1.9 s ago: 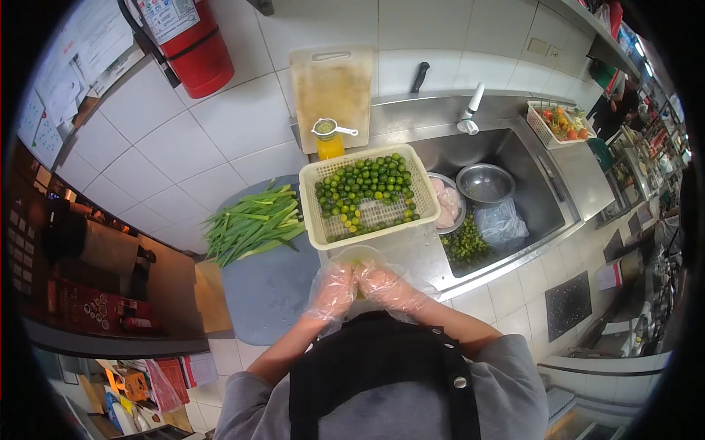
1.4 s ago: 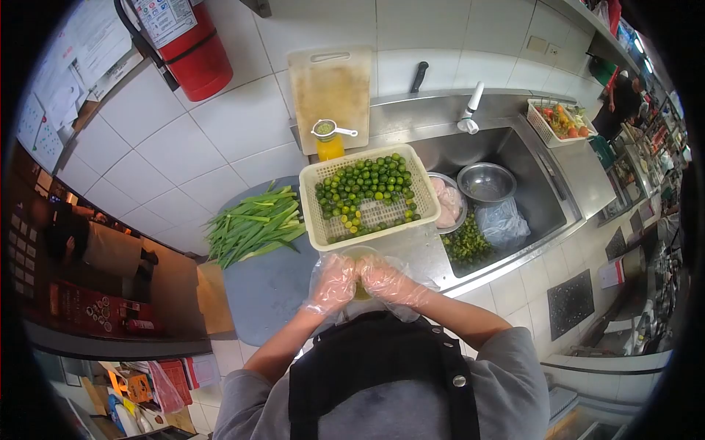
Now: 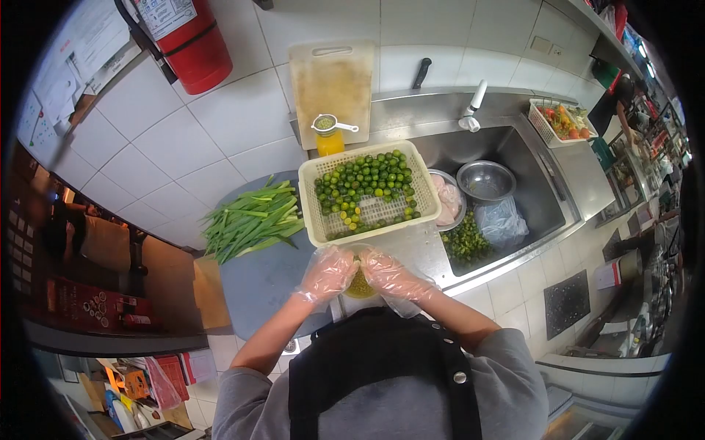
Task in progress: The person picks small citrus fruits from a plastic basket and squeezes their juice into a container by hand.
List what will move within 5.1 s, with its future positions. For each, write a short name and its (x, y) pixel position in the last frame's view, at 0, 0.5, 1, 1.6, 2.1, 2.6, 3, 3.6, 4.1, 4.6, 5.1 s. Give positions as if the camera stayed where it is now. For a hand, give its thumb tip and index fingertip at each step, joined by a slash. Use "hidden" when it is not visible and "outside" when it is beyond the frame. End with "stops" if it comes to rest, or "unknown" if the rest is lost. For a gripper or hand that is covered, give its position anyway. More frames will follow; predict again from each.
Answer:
small green citrus fruits: hidden hidden hidden hidden (363, 251) (358, 265) (357, 270) (360, 269) (354, 267) hidden hidden
left hand: (352, 265)/(349, 260) (355, 276)/(357, 267) (363, 273)/(358, 268) (362, 274)/(357, 276) (356, 263)/(354, 254) (359, 273)/(359, 257) (360, 274)/(361, 262) (356, 268)/(355, 267) (351, 265)/(353, 258) (358, 278)/(354, 267) (338, 270)/(339, 265)
right hand: (364, 265)/(362, 261) (362, 274)/(357, 266) (386, 254)/(388, 249) (350, 213)/(352, 209) (357, 259)/(361, 251) (360, 268)/(355, 265) (364, 273)/(363, 272) (367, 275)/(368, 270) (362, 271)/(363, 265) (405, 199)/(404, 192) (338, 222)/(334, 214)

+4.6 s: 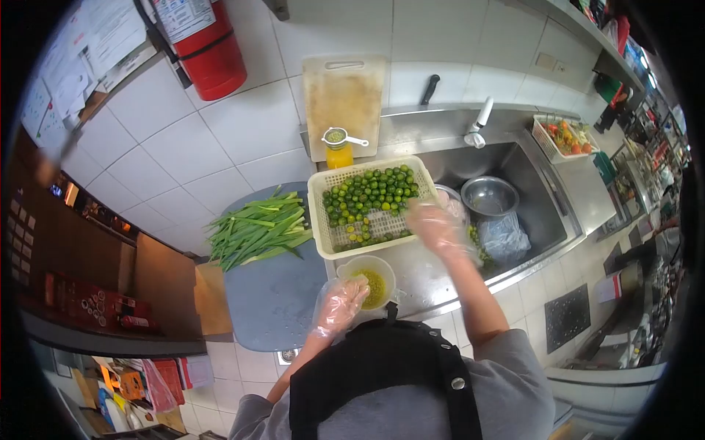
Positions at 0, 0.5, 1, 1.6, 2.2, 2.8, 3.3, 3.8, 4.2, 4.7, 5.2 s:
small green citrus fruits: hidden (346, 229) (362, 267) (359, 272) (365, 276) (370, 275) (370, 279) hidden hidden hidden hidden
small green citrus fruits: hidden hidden hidden hidden hidden hidden hidden hidden hidden (363, 255) (368, 278)
left hand: (366, 289)/(362, 279) (347, 281)/(348, 276) (361, 269)/(360, 258) (364, 276)/(362, 264) (364, 281)/(363, 276) (365, 280)/(366, 273) (360, 287)/(362, 284) (372, 280)/(368, 269) (366, 292)/(368, 287) (356, 267)/(357, 259) (369, 284)/(368, 272)
right hand: (413, 213)/(412, 206) (348, 234)/(344, 226) (368, 262)/(361, 258) (367, 270)/(366, 269) (365, 281)/(368, 278) (372, 274)/(374, 275) (373, 281)/(371, 281) (415, 265)/(406, 254) (389, 213)/(387, 208) (355, 260)/(360, 251) (373, 280)/(372, 273)

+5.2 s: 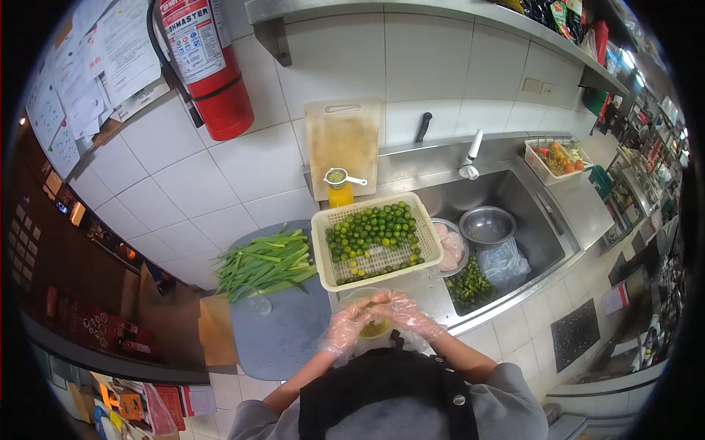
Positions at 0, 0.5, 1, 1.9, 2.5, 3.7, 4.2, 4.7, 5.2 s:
left hand: (370, 312)/(369, 301) (368, 312)/(367, 303) (366, 312)/(363, 308) (359, 313)/(364, 306) (362, 303)/(361, 297) (362, 310)/(364, 299) (355, 305)/(357, 302) (358, 302)/(358, 297) (348, 273)/(347, 272)
right hand: (374, 308)/(373, 302) (369, 312)/(370, 309) (375, 311)/(373, 308) (376, 313)/(374, 308) (444, 251)/(440, 244) (366, 308)/(368, 305) (361, 303)/(363, 303) (363, 303)/(358, 299) (370, 311)/(369, 306)

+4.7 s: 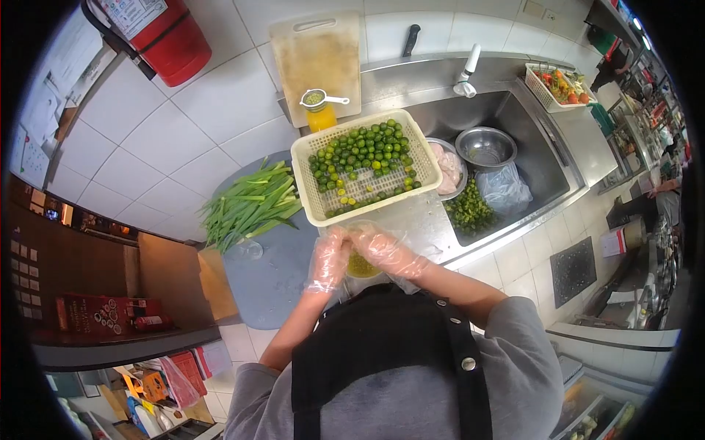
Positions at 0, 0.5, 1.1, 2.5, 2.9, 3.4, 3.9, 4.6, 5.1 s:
small green citrus fruits: hidden hidden (340, 180) (354, 241) (355, 244) (352, 242) (354, 245) hidden hidden
left hand: (349, 238)/(349, 233) (335, 206)/(333, 204) (341, 184)/(343, 176) (353, 242)/(351, 233) (350, 244)/(352, 237) (345, 246)/(347, 242) (347, 249)/(350, 247) (360, 243)/(357, 235) (358, 252)/(361, 246)
right hand: (354, 239)/(349, 234) (363, 247)/(362, 241) (390, 234)/(388, 226) (358, 245)/(359, 235) (359, 242)/(360, 239) (360, 242)/(360, 238) (361, 245)/(362, 242) (451, 184)/(450, 174) (396, 173)/(398, 169)

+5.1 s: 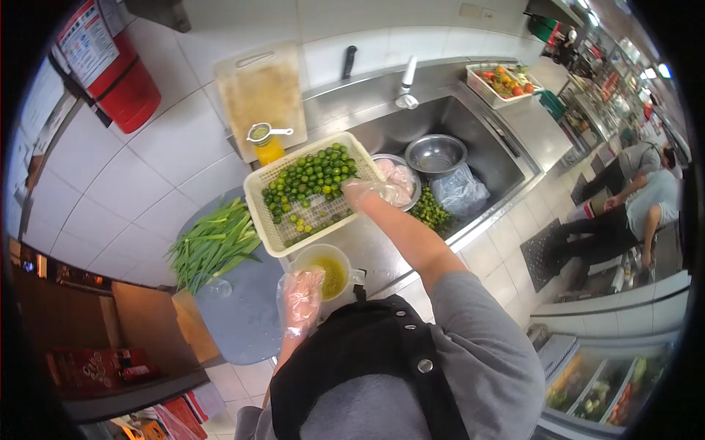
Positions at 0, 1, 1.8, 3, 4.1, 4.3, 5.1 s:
small green citrus fruits: (348, 189) (317, 269) (311, 269) hidden (320, 271) (320, 269) hidden
right hand: (346, 194)/(348, 191) (317, 272)/(318, 265) (313, 268)/(315, 263) (321, 275)/(318, 274) (325, 268)/(324, 269) (327, 268)/(319, 269) (404, 190)/(404, 183)

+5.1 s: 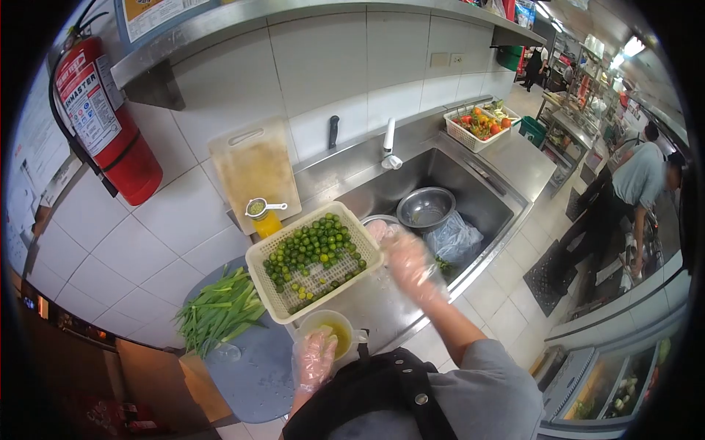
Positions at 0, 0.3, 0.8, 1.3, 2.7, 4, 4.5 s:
small green citrus fruits: hidden hidden (317, 265) (314, 328) (319, 329) (318, 328) (318, 335)
left hand: (333, 339)/(326, 330) (338, 338)/(335, 331) (328, 336)/(328, 330) (316, 334)/(315, 329) (319, 335)/(313, 322) (312, 328)/(313, 328) (315, 339)/(314, 339)
right hand: (394, 253)/(393, 246) (344, 257)/(343, 253) (322, 269)/(322, 263) (321, 335)/(315, 327) (321, 329)/(318, 325) (316, 325)/(316, 329) (327, 336)/(326, 331)

